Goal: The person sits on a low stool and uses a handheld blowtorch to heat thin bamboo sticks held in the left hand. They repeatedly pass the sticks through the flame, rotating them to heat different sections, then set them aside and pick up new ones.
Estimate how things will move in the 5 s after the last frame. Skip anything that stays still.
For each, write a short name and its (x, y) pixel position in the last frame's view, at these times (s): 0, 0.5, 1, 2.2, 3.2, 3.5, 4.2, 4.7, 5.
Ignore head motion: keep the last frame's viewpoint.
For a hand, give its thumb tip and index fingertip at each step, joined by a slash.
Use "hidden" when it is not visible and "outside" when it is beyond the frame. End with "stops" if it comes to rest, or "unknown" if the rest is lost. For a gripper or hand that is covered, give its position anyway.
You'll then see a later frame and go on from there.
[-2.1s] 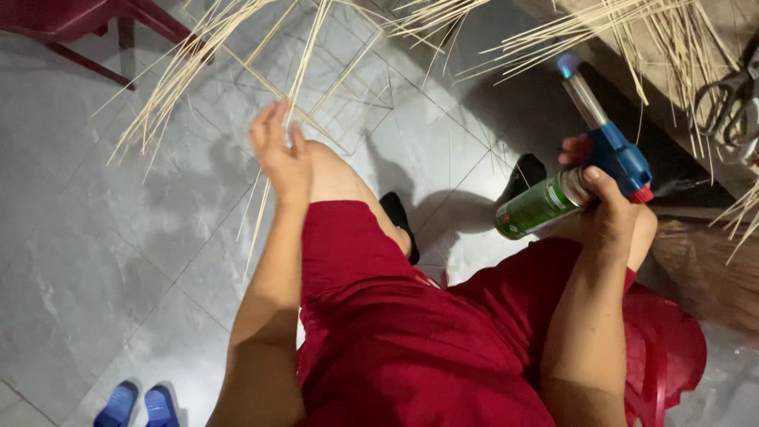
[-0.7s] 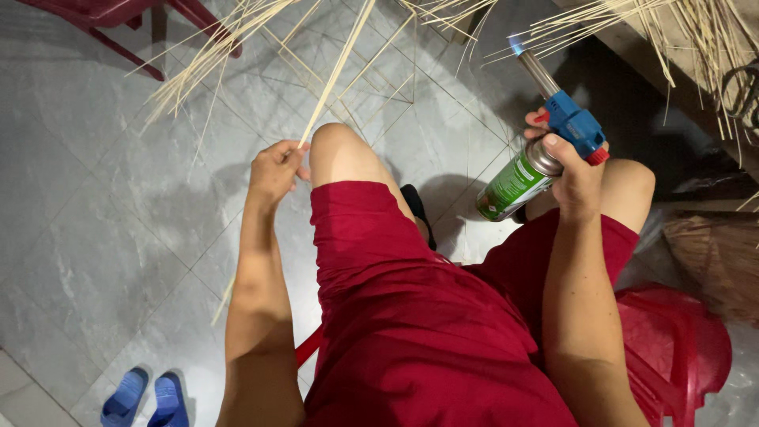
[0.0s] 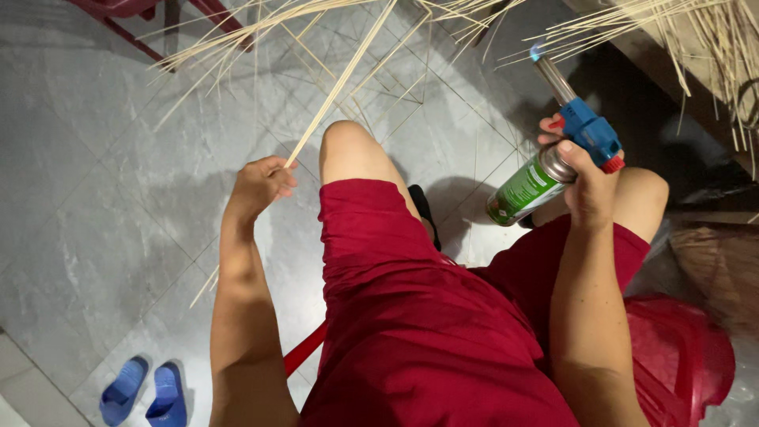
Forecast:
blue blowtorch with green gas canister: (572, 151) (570, 151) (571, 152) (567, 160) (586, 178) (585, 185) (586, 188) (568, 188) (573, 181)
small bunch of thin bamboo sticks: (311, 130) (332, 138) (320, 156) (325, 122) (382, 77) (310, 57) (361, 62) (430, 94) (449, 106)
left hand: (286, 172)/(294, 167) (316, 181)/(323, 179) (295, 208)/(305, 211) (297, 181)/(314, 171) (377, 110)/(389, 96) (272, 10)/(283, 15) (347, 73)/(347, 86) (380, 130)/(390, 136) (389, 142)/(394, 149)
right hand: (565, 148)/(563, 120) (566, 152)/(562, 123) (567, 153)/(563, 123) (561, 162)/(559, 132) (586, 183)/(576, 137) (586, 194)/(577, 132) (585, 193)/(580, 144) (547, 200)/(550, 160) (554, 191)/(559, 152)

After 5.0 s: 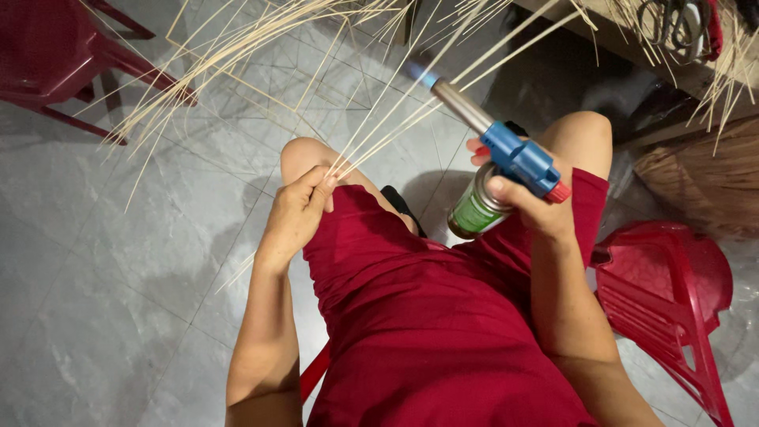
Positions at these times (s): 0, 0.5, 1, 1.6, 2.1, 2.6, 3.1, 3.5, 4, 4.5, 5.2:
blue blowtorch with green gas canister: (508, 171) (532, 154) (496, 183) (553, 145) (530, 163) (536, 157) (539, 153) (535, 153) (548, 137) (554, 133) (553, 142)
small bunch of thin bamboo sticks: (379, 128) (395, 139) (379, 134) (395, 137) (398, 135) (394, 136) (393, 135) (391, 135) (395, 135) (396, 133) (381, 131)
left hand: (333, 177)/(341, 181) (340, 186)/(350, 187) (336, 180)/(347, 181) (339, 190)/(348, 193) (337, 189)/(347, 194) (336, 187)/(339, 202) (337, 188)/(348, 192) (336, 188)/(342, 198) (335, 191)/(340, 202) (336, 189)/(345, 197) (330, 185)/(341, 189)
right hand: (492, 185)/(488, 148) (518, 161)/(516, 124) (482, 197)/(474, 167) (541, 146)/(542, 110) (515, 171)/(511, 142) (525, 161)/(516, 133) (533, 159)/(526, 134) (525, 157)/(511, 125) (539, 138)/(534, 106) (547, 134)/(544, 102) (547, 136)/(543, 110)

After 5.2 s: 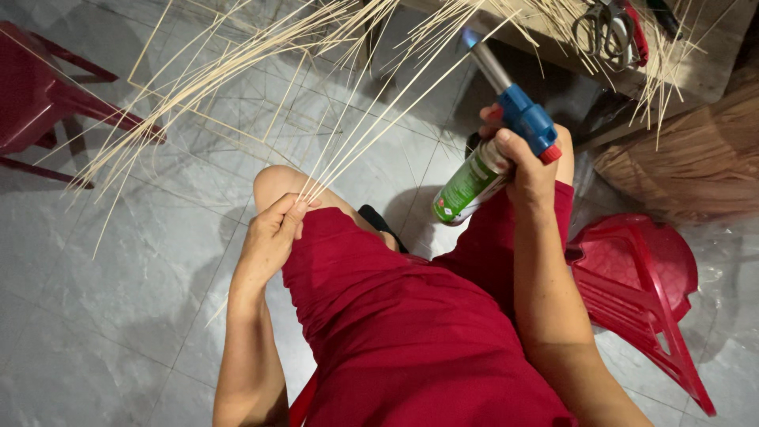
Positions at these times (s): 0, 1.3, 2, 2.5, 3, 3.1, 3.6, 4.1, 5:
blue blowtorch with green gas canister: (511, 140) (471, 172) (514, 142) (469, 174) (476, 167) (486, 158) (505, 144) (449, 191) (457, 180)
small bunch of thin bamboo sticks: (349, 145) (339, 147) (342, 146) (336, 148) (331, 147) (333, 147) (334, 144) (326, 148) (328, 152)
right hand: (505, 135)/(499, 111) (463, 181)/(451, 154) (507, 138)/(506, 113) (460, 185)/(447, 160) (468, 172)/(459, 147) (480, 157)/(469, 132) (498, 142)/(494, 117) (439, 205)/(427, 178) (449, 186)/(439, 158)

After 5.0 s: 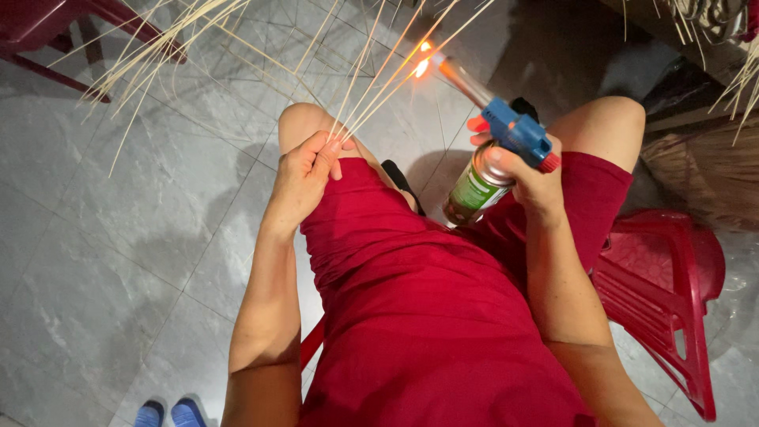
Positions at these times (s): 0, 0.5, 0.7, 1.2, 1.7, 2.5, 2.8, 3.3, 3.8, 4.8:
blue blowtorch with green gas canister: (504, 148) (483, 168) (494, 158) (491, 157) (502, 152) (499, 156) (538, 135) (520, 144) (536, 128) (494, 124)
small bunch of thin bamboo sticks: (366, 97) (374, 99) (383, 101) (396, 104) (375, 97) (384, 98) (385, 95) (383, 57) (316, 34) (416, 146)
left hand: (336, 141)/(350, 146) (343, 144)/(357, 149) (347, 145)/(358, 151) (356, 150)/(368, 155) (348, 142)/(360, 150) (352, 147)/(364, 155) (352, 146)/(365, 154) (391, 94)/(404, 86) (438, 102)/(450, 92) (462, 179)/(468, 173)
right hand: (495, 154)/(488, 122) (468, 183)/(457, 153) (483, 170)/(471, 139) (478, 167)/(470, 131) (493, 161)/(484, 130) (486, 165)/(479, 132) (531, 136)/(534, 96) (518, 149)/(503, 103) (538, 123)/(517, 99) (483, 118)/(481, 103)

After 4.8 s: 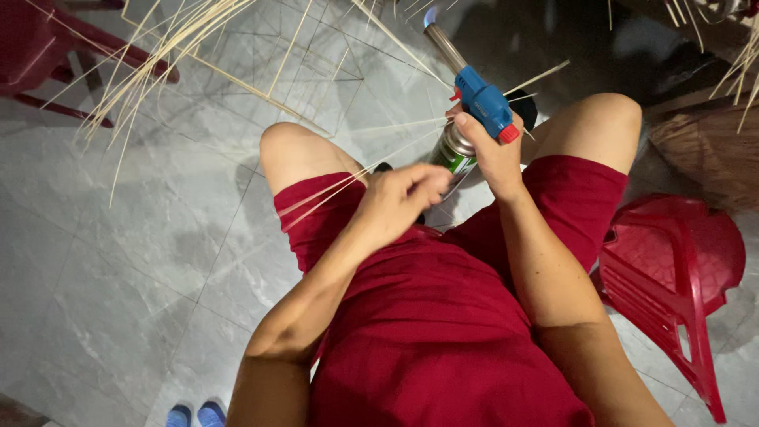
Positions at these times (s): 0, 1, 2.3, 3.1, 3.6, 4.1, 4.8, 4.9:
blue blowtorch with green gas canister: (474, 121) (473, 132) (491, 150) (521, 132) (542, 119) (562, 113) (581, 95) (583, 91)
small bunch of thin bamboo sticks: (397, 148) (429, 150) (382, 105) (401, 106) (420, 109) (434, 111) (439, 102) (442, 101)
left hand: (443, 180)/(450, 173) (377, 190)/(392, 182) (357, 158)/(373, 164) (359, 174)/(374, 181) (364, 182)/(378, 189) (363, 188)/(377, 197) (358, 191)/(372, 200) (358, 193)/(372, 201)
right hand: (462, 116)/(460, 100) (457, 132)/(459, 107) (477, 156)/(476, 125) (506, 132)/(508, 100) (531, 114)/(539, 81) (555, 105)/(562, 74) (574, 85)/(580, 52) (580, 80)/(586, 47)

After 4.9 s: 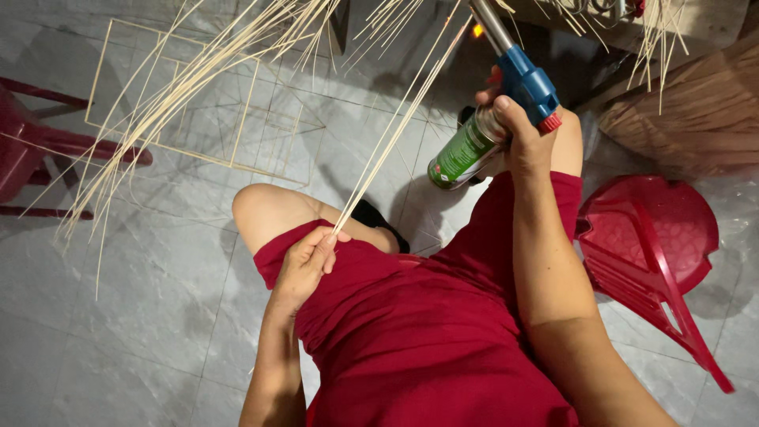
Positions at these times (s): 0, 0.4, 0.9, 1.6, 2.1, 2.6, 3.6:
blue blowtorch with green gas canister: (510, 108) (490, 128) (481, 145) (487, 134) (461, 176) (507, 109) (528, 95)
small bunch of thin bamboo sticks: (391, 138) (378, 142) (367, 144) (365, 143) (355, 143) (301, 64) outside
left hand: (332, 235)/(347, 240) (329, 234)/(345, 237) (325, 231)/(340, 235) (321, 228)/(337, 232) (323, 213)/(340, 216) (293, 134)/(307, 119) outside
right hand: (503, 99)/(503, 70) (478, 128)/(474, 102) (468, 147)/(462, 120) (476, 132)/(471, 110) (453, 190)/(438, 166) (501, 111)/(493, 81) (521, 91)/(514, 65)

